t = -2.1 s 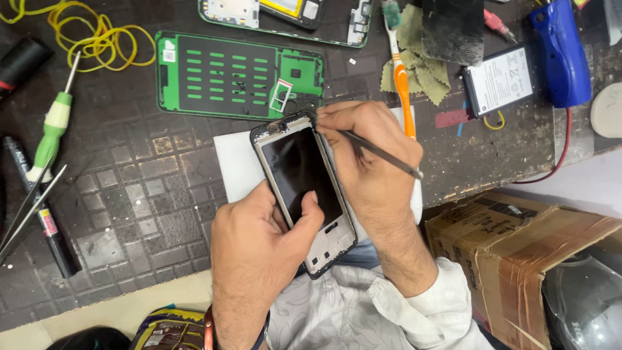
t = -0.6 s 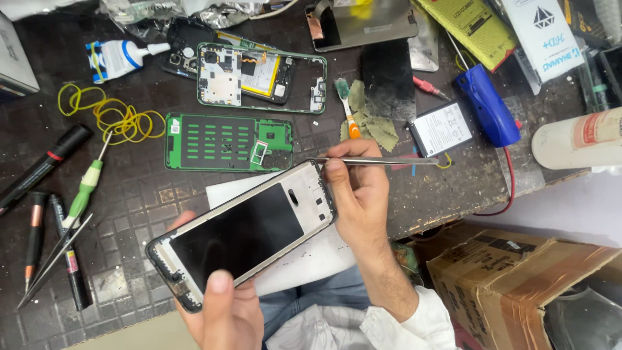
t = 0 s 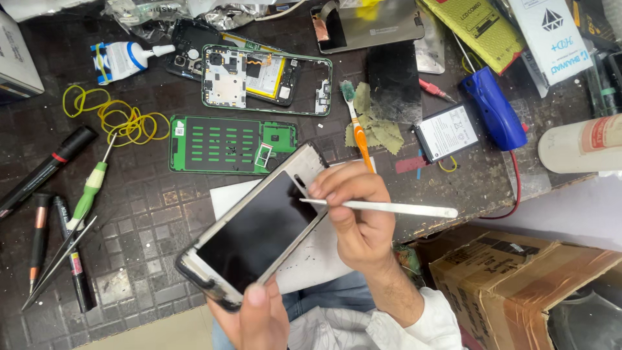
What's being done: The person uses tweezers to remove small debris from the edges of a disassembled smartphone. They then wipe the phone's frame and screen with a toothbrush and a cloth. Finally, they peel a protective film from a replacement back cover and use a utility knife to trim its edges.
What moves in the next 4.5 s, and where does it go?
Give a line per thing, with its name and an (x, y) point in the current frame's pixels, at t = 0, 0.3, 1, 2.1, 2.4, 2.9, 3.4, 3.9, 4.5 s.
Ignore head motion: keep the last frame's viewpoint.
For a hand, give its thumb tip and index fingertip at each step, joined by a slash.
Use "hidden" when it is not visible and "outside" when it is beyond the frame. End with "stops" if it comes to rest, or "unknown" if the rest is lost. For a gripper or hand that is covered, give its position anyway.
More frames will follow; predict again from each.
phone display frame: (255, 226) (322, 258) (294, 230) (297, 225) (298, 227) (299, 228) (298, 227) (294, 253) (291, 247)
metal tweezers: (379, 206) (379, 177) (388, 202) (390, 307) (389, 318) (385, 328) (380, 303) (392, 286) (396, 294)
left hand: (259, 286)/(225, 227) (233, 279)/(278, 231) (291, 228)/(284, 222) (296, 226)/(289, 234) (298, 227)/(291, 234) (300, 225)/(294, 230) (298, 227)/(293, 232) (297, 246)/(285, 271) (292, 243)/(286, 244)
right hand: (334, 209)/(335, 197) (344, 188)/(346, 175) (347, 196)/(343, 163) (359, 300)/(375, 291) (356, 305)/(372, 295) (345, 305)/(361, 301) (351, 280)/(364, 278) (360, 265)/(373, 262) (357, 273)/(375, 271)

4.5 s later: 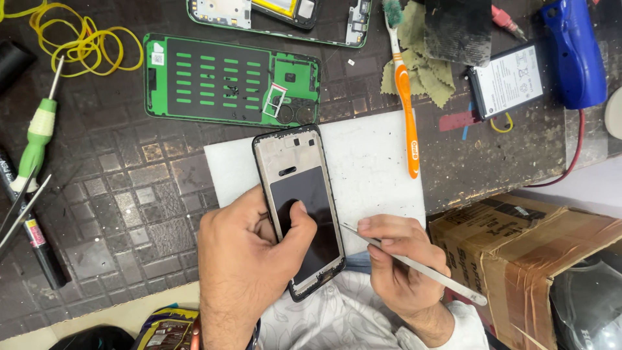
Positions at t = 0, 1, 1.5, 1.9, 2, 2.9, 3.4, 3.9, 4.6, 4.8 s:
metal tweezers: (413, 263) (397, 275) (396, 277) (393, 273) (391, 263) (402, 244) (405, 243) (403, 234) (387, 141) (389, 132)
right hand: (370, 239)/(392, 240) (362, 235)/(378, 249) (363, 236)/(374, 246) (357, 231)/(372, 241) (355, 229)/(374, 237) (357, 225)/(369, 221) (357, 225)/(365, 222) (356, 213)/(364, 209) (342, 139)/(353, 134) (340, 125)/(350, 119)

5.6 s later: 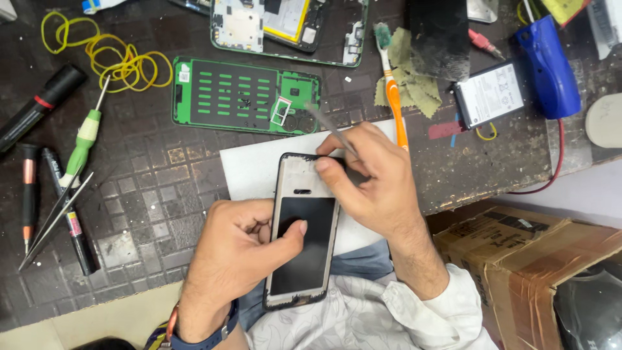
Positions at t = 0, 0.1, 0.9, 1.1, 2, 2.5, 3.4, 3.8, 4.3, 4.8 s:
phone display frame: (303, 231) (299, 238) (232, 239) (200, 257) (210, 318) (228, 314) (264, 260) stops
metal tweezers: (335, 134) (321, 141) (310, 145) (392, 156) (479, 193) (496, 241) (398, 256) (395, 260) (389, 272) (390, 270)
left hand: (298, 230)/(282, 242) (295, 245)/(278, 250) (322, 217)/(250, 159) (239, 276)/(216, 188) (237, 339)/(227, 284) outside/(231, 252) (339, 248)/(281, 208) (341, 247)/(284, 206) (341, 243)/(284, 204) (341, 244)/(291, 207)
right hand: (320, 163)/(330, 149) (315, 166)/(322, 158) (322, 165)/(321, 164) (393, 171)/(365, 163) (455, 207)/(459, 171) (462, 237)/(465, 226) (362, 233)/(378, 232) (359, 234)/(376, 234) (356, 234)/(370, 241) (355, 229)/(371, 236)

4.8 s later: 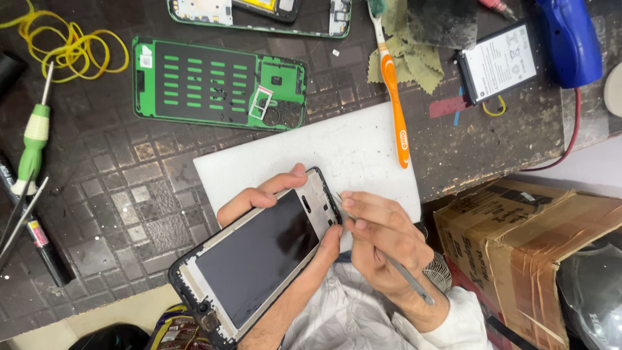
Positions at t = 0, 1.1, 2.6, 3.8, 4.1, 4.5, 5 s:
phone display frame: (259, 256) (260, 256) (192, 321) (207, 262) (212, 253) (206, 255) (228, 254)
metal tweezers: (389, 258) (385, 258) (409, 264) (566, 143) (619, 103) (332, 102) (410, 92)
white foam pad: (309, 181) (309, 181) (320, 186) outside outside stops
green phone back cover: (220, 84) (220, 84) (220, 84) (220, 84) (220, 84) (242, 86) (215, 79)
left hand: (337, 234)/(280, 199) (339, 234)/(276, 199) (146, 326)/(173, 270) (304, 245)/(208, 204) (306, 233)/(213, 198) (297, 240)/(203, 201) (316, 242)/(238, 188)
right hand: (351, 216)/(368, 224) (346, 214)/(362, 222) (376, 233)/(387, 210) outside (537, 91)/(589, 75) (302, 154)/(341, 99) (404, 116)/(386, 104)

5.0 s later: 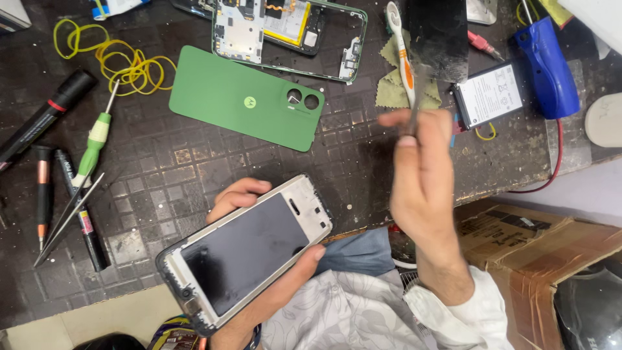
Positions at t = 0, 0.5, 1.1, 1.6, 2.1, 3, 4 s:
phone display frame: (245, 253) (289, 243) (287, 244) (287, 243) (289, 238) (297, 245) (297, 232)
metal tweezers: (413, 117) (425, 248) (424, 254) (427, 256) (410, 250) (408, 216) (406, 200)
left hand: (325, 247)/(257, 193) (354, 247)/(309, 192) (352, 246)/(304, 193) (352, 246)/(304, 193) (349, 240)/(311, 191) (352, 246)/(316, 193) (354, 239)/(318, 191)
right hand: (407, 137)/(391, 126) (381, 235)/(394, 228) (379, 238)/(395, 235) (382, 237)/(398, 234) (369, 220)/(383, 220) (361, 195)/(379, 193) (363, 187)/(381, 184)

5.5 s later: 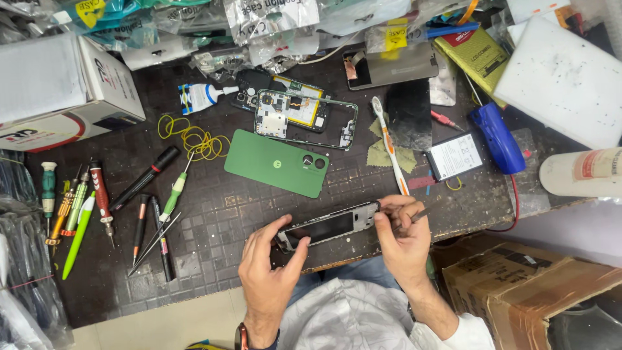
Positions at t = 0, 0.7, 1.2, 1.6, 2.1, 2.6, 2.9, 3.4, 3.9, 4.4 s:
phone display frame: (328, 227) (325, 223) (325, 224) (325, 225) (323, 224) (313, 227) (277, 237) (296, 261) (296, 246) (289, 235)
metal tweezers: (416, 216) (417, 229) (419, 229) (385, 233) (395, 227) (385, 206) (367, 195) (373, 167) stops
orange and white toothbrush: (390, 146) (390, 146) (390, 146) (390, 146) (390, 146) (390, 146) (390, 146) (390, 146) (390, 146) (396, 158)
left hand: (305, 240)/(283, 218) (302, 241)/(274, 212) (303, 241)/(273, 210) (303, 240)/(274, 211) (301, 241)/(274, 212) (286, 248)/(226, 212) (252, 260)/(157, 245) (255, 258)/(197, 234) (289, 251)/(300, 210) (221, 253)/(295, 196)
right hand: (380, 217)/(401, 222) (406, 229)/(412, 221) (400, 228)/(406, 225) (367, 238)/(370, 231) (371, 232)/(376, 226) (372, 232)/(385, 195) (367, 224)/(379, 193) (359, 269)/(355, 241) (353, 259)/(349, 253) (418, 188)/(422, 177)

